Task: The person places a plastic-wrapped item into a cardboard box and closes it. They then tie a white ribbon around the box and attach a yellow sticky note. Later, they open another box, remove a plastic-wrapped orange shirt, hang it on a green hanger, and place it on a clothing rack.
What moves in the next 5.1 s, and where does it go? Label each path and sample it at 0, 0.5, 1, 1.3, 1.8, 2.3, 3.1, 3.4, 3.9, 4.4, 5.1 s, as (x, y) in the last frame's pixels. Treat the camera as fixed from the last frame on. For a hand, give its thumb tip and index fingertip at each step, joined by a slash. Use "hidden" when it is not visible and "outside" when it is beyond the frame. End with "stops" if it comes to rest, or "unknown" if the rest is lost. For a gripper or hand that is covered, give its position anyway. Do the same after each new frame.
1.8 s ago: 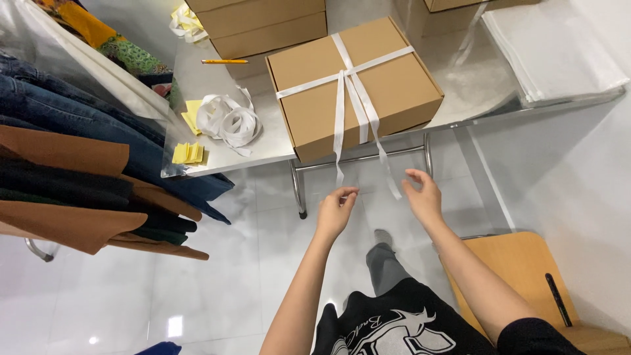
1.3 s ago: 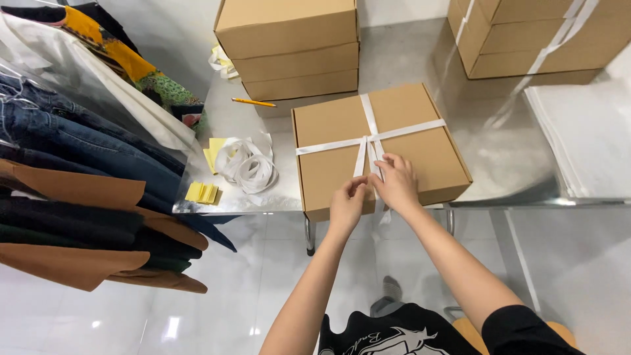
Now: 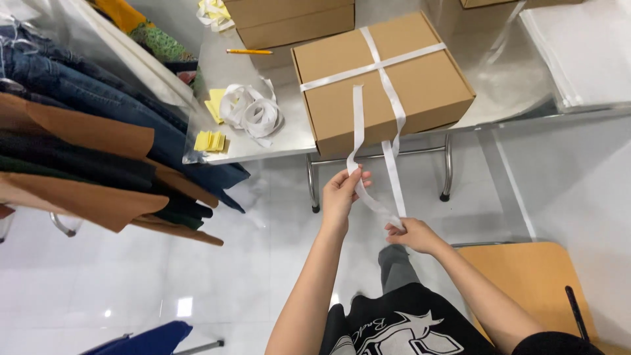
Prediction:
flat brown cardboard mailer box: (383, 84) (383, 84) (383, 84) (383, 84) (383, 84) (383, 84) (383, 84) (383, 84) (382, 74) (394, 82) (444, 126)
long white ribbon: (386, 99) (388, 109) (393, 101) (380, 67) (380, 67) (384, 49) (368, 65) (374, 54) (374, 54) (374, 54) (429, 95)
left hand: (361, 170)/(362, 167) (350, 233)/(342, 221) (355, 208)/(353, 200) (353, 176)/(352, 169) (359, 48)/(356, 48) (376, 12)/(378, 16) (330, 56)/(318, 45) (315, 74)/(301, 63) (315, 99)/(317, 105) (342, 114)/(325, 124) (433, 93)/(426, 89)
right hand: (384, 243)/(389, 233) (385, 252)/(384, 238) (391, 212)/(389, 206) (413, 157)/(407, 156) (419, 31)/(414, 33) (395, 28)/(390, 30) (393, 28)/(389, 30) (392, 32)/(389, 36) (432, 52)/(431, 44) (411, 93)/(411, 118) (526, 109)/(515, 126)

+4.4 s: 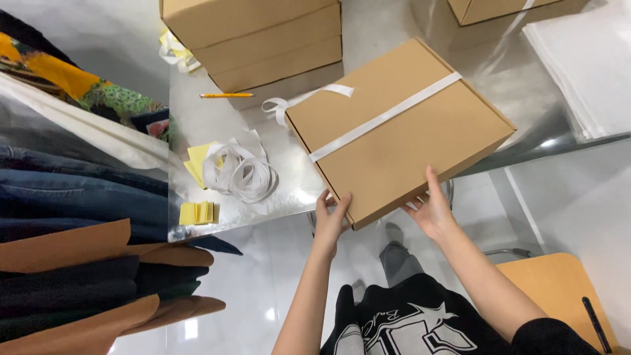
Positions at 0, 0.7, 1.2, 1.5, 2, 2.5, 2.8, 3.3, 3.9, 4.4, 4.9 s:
flat brown cardboard mailer box: (399, 130) (459, 168) (481, 206) (499, 191) (529, 114) (448, 94) (437, 120) stops
long white ribbon: (386, 116) (447, 151) (392, 174) (350, 160) (334, 173) (337, 193) (338, 208) (381, 269) outside outside outside
left hand: (353, 191)/(330, 192) (452, 154)/(441, 146) (385, 100)/(385, 105) (322, 106)/(324, 114) (290, 130)/(293, 136) (320, 150)/(318, 152) (321, 180)/(320, 179) (402, 246)/(401, 236) outside outside outside
right hand: (430, 162)/(426, 175) (562, 171)/(546, 182) (585, 196)/(570, 204) (612, 192)/(581, 189) (610, 134)/(593, 138) (471, 135)/(464, 160) (461, 161)/(456, 173) (421, 229)/(391, 236) outside outside outside

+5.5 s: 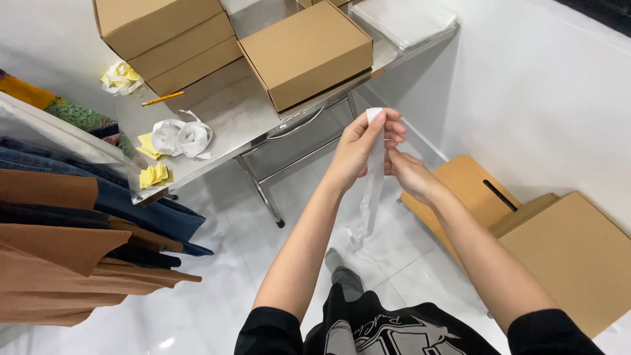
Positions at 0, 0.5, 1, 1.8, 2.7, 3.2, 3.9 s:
long white ribbon: (375, 153) (375, 140) (368, 131) (382, 135) (379, 150) (349, 149) (380, 151)
left hand: (379, 114)/(398, 113) (378, 86)/(408, 98) (353, 64)/(383, 69) (338, 126)/(377, 127) (399, 129)/(413, 115) (330, 102)/(336, 96) (387, 153)/(402, 161)
right hand: (386, 140)/(362, 160) (374, 146)/(365, 139) (371, 155)/(359, 154) (373, 120)/(365, 105) (396, 129)/(369, 142) (355, 167)/(345, 171) (371, 123)/(357, 119)

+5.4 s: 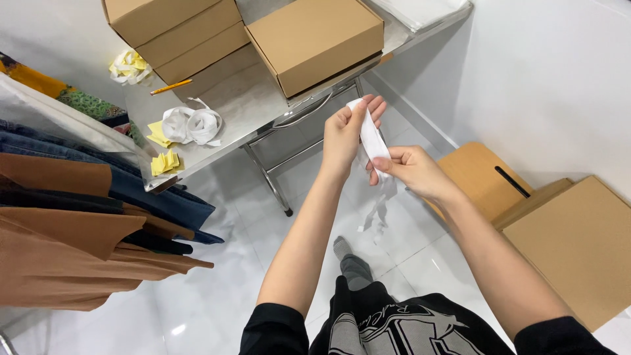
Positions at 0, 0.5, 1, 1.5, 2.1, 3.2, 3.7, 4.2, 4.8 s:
long white ribbon: (373, 143) (398, 154) (406, 137) (420, 118) (427, 125) (413, 124) (398, 145) (379, 136) (380, 138)
left hand: (363, 101)/(372, 96) (367, 135)/(396, 142) (429, 139)/(425, 157) (370, 123)/(369, 115) (409, 208)/(416, 202) (425, 154)/(432, 155) (415, 151)/(416, 151) (389, 107)/(395, 100) (392, 111)/(398, 105)
right hand: (371, 160)/(367, 166) (388, 139)/(378, 139) (397, 110)/(385, 105) (421, 93)/(406, 87) (430, 88)/(417, 81) (407, 93)/(393, 90) (401, 113)/(383, 124) (385, 154)/(378, 147) (375, 188)/(376, 157)

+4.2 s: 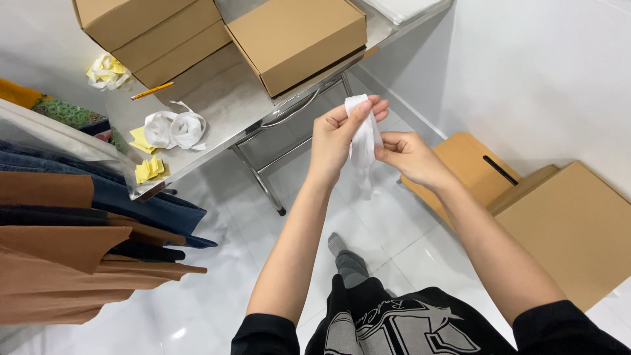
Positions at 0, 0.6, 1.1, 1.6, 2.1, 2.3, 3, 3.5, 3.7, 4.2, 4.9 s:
long white ribbon: (364, 133) (364, 135) (365, 152) (368, 145) (353, 156) (355, 152) (338, 156) (241, 133) (205, 125) (180, 125) (186, 127)
left hand: (371, 103)/(378, 96) (375, 107)/(381, 101) (348, 118)/(354, 118) (383, 167)/(370, 147) (373, 176)/(344, 157) (365, 176)/(353, 155) (344, 167)/(317, 135) (225, 109)/(218, 97) (185, 104)/(181, 95) (155, 114)/(148, 118) (257, 69)/(251, 72)
right hand: (371, 151)/(364, 144) (363, 185)/(363, 153) (362, 174)/(358, 169) (357, 130)/(353, 132) (344, 129)/(340, 137) (345, 129)/(339, 136) (341, 120)/(335, 140) (236, 150)/(239, 153) (203, 136)/(212, 139) (167, 129)/(166, 123) (326, 74)/(326, 78)

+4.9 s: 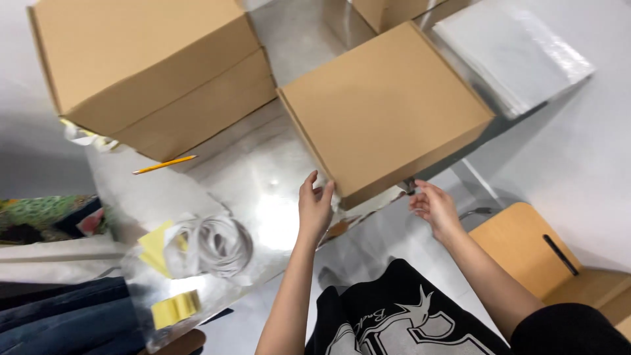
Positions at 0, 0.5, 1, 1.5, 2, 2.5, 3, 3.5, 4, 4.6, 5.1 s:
flat brown cardboard mailer box: (385, 113) (385, 118) (397, 132) (387, 92) (359, 98) stops
rolled orange shirt in clear plastic bag: hidden hidden hidden (371, 112) (371, 112) (371, 115) (379, 104) (392, 118) (401, 151) (406, 180) (412, 191)
left hand: (332, 183)/(316, 173) (330, 182)/(325, 174) (308, 163)/(299, 156) (312, 160)/(299, 130) (327, 123)/(316, 110) (331, 165)/(315, 128) (321, 119)/(282, 109) (317, 129)/(313, 131) (339, 229)/(312, 213) (375, 295)/(375, 297) (382, 299)/(383, 305)
right hand: (421, 188)/(415, 185) (438, 168)/(439, 182) (452, 128)/(452, 145) outside outside (423, 127)/(415, 76) (432, 80)/(434, 54) (459, 82)/(452, 81) (505, 194)/(503, 185) (542, 280)/(527, 275) (484, 286)/(468, 275)

